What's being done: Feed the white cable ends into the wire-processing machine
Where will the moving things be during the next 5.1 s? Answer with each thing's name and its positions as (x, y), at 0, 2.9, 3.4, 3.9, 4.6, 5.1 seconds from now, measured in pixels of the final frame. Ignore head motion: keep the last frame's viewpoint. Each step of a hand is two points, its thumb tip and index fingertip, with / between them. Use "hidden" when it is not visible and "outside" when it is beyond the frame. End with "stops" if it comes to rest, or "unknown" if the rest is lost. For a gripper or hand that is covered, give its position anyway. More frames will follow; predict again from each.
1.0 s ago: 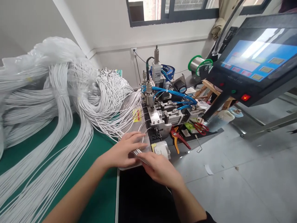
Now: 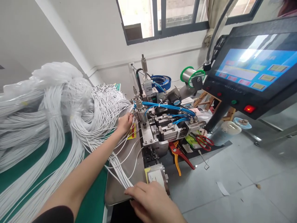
bunch of white cables: (123, 177) hidden (128, 175) (125, 177) (128, 165) (133, 173)
cluster of white cable ends: (127, 113) (106, 95) (106, 104) (104, 107) (105, 102) (104, 100)
left hand: (131, 115)/(132, 117) (107, 95)/(103, 92) (119, 127)/(111, 114) (113, 134)/(109, 119) (110, 115)/(108, 106) (112, 114)/(108, 104)

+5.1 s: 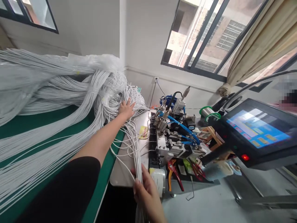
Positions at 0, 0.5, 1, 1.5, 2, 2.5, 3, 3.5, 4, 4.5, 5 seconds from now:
bunch of white cables: (138, 168) (139, 172) (139, 169) (138, 185) (139, 186) (142, 182) stops
single white cable: hidden hidden hidden hidden outside (118, 202) (128, 183) (142, 169) (146, 168) (131, 174) (131, 174)
left hand: (135, 112)/(135, 103) (126, 178)/(149, 169) (135, 154)/(139, 156) (141, 171)/(150, 170) (141, 168)/(150, 167) (145, 163)/(148, 161) (148, 163)/(148, 164) (147, 163)/(152, 163) (144, 162)/(153, 161) stops
right hand: (137, 179)/(139, 162) (137, 176)/(136, 164) (136, 185)/(136, 173) (136, 195)/(134, 189) (140, 187)/(139, 190) (159, 169)/(158, 168) (161, 164)/(158, 162) (161, 164)/(161, 165) (162, 162)/(163, 168) (165, 169)/(166, 171) (149, 185)/(149, 187)

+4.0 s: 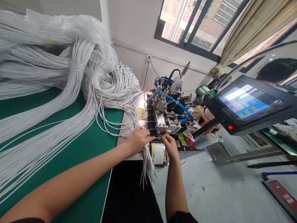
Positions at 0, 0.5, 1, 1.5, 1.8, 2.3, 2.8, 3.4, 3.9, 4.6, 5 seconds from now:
single white cable: (157, 138) (145, 143) (145, 143) hidden hidden hidden hidden hidden hidden hidden hidden
single white cable: hidden hidden (151, 152) (157, 141) (157, 142) (157, 141) (158, 139) (156, 138) (155, 138) (150, 131) hidden
left hand: (146, 139)/(154, 137) (146, 140)/(151, 137) (145, 139)/(154, 137) (149, 139)/(151, 140) (149, 139)/(152, 140) (150, 140)/(154, 141) (149, 138)/(154, 138) (145, 138)/(150, 139) (142, 139)/(145, 140) (142, 139)/(147, 135) (147, 144)/(153, 145)
right hand: (162, 137)/(164, 142) (166, 142)/(166, 144) (154, 156)/(154, 157) (165, 139)/(162, 139) (163, 142)/(162, 141) (164, 140)/(161, 138) (162, 139)/(162, 141) (162, 138)/(164, 142) (162, 139)/(163, 142) (156, 162)/(158, 166) (159, 170)/(160, 174)

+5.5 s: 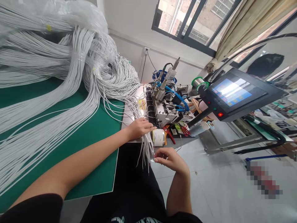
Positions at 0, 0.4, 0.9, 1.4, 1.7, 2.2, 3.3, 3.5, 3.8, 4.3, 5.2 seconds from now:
single white cable: (153, 155) (158, 140) (160, 128) (159, 125) (158, 124) (157, 125) (153, 117) hidden hidden hidden hidden
single white cable: hidden hidden hidden hidden hidden hidden (151, 143) (151, 143) (155, 137) (160, 132) (159, 129)
left hand: (150, 128)/(155, 128) (150, 128)/(158, 129) (152, 127)/(155, 127) (149, 125)/(155, 125) (148, 125)/(154, 124) (148, 126)/(152, 125) (147, 124)/(152, 123) (146, 124)/(152, 123) (150, 126)/(154, 128) (151, 128)/(157, 128) (152, 127)/(151, 128)
right hand: (154, 160)/(156, 160) (165, 147)/(165, 150) (167, 126)/(166, 129) (165, 125)/(164, 127) (163, 124)/(163, 128) (162, 124)/(163, 128) (154, 148)/(153, 150) (153, 148)/(152, 151) (159, 145)/(159, 148) (166, 136)/(165, 137) (165, 130)/(164, 131)

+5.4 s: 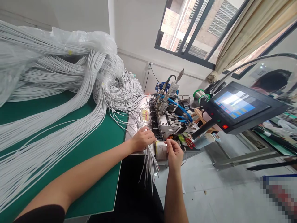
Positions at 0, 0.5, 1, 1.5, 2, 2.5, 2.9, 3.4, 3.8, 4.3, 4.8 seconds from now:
single white cable: (161, 141) (161, 141) (161, 137) (160, 136) (160, 136) (158, 136) hidden hidden hidden hidden hidden
single white cable: hidden hidden hidden hidden hidden hidden hidden (158, 153) (164, 147) (164, 145) (163, 144)
left hand: (154, 139)/(153, 141) (152, 138)/(153, 140) (152, 137)/(158, 136) (151, 137)/(156, 136) (149, 137)/(154, 137) (150, 137)/(151, 138) (150, 136)/(153, 132) (152, 137)/(157, 138) (156, 146)/(160, 143) (154, 142)/(158, 143) (154, 141)/(154, 142)
right hand: (168, 141)/(166, 141) (168, 141)/(166, 141) (166, 136)/(165, 138) (165, 135)/(166, 139) (165, 136)/(166, 140) (171, 143)/(170, 148) (164, 155)/(163, 157) (163, 162)/(164, 165) (173, 149)/(173, 150) (175, 145)/(172, 143) (173, 145)/(170, 142)

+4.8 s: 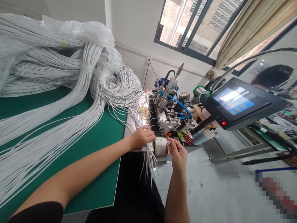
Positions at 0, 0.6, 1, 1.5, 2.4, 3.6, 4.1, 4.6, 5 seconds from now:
single white cable: (162, 140) (162, 140) (162, 139) (161, 139) (161, 134) (157, 133) hidden hidden hidden
single white cable: hidden hidden hidden hidden hidden hidden hidden (156, 149) (163, 142)
left hand: (154, 138)/(153, 139) (154, 138)/(151, 139) (153, 136)/(150, 138) (151, 135)/(151, 138) (152, 133)/(156, 133) (148, 133)/(151, 133) (150, 131)/(155, 130) (150, 132)/(160, 133) (154, 139)/(160, 138)
right hand: (173, 141)/(169, 139) (171, 139)/(167, 137) (170, 139)/(166, 137) (169, 139)/(165, 139) (166, 134)/(165, 136) (169, 136)/(168, 140) (163, 153)/(161, 152) (161, 156)/(162, 158) (171, 142)/(170, 143)

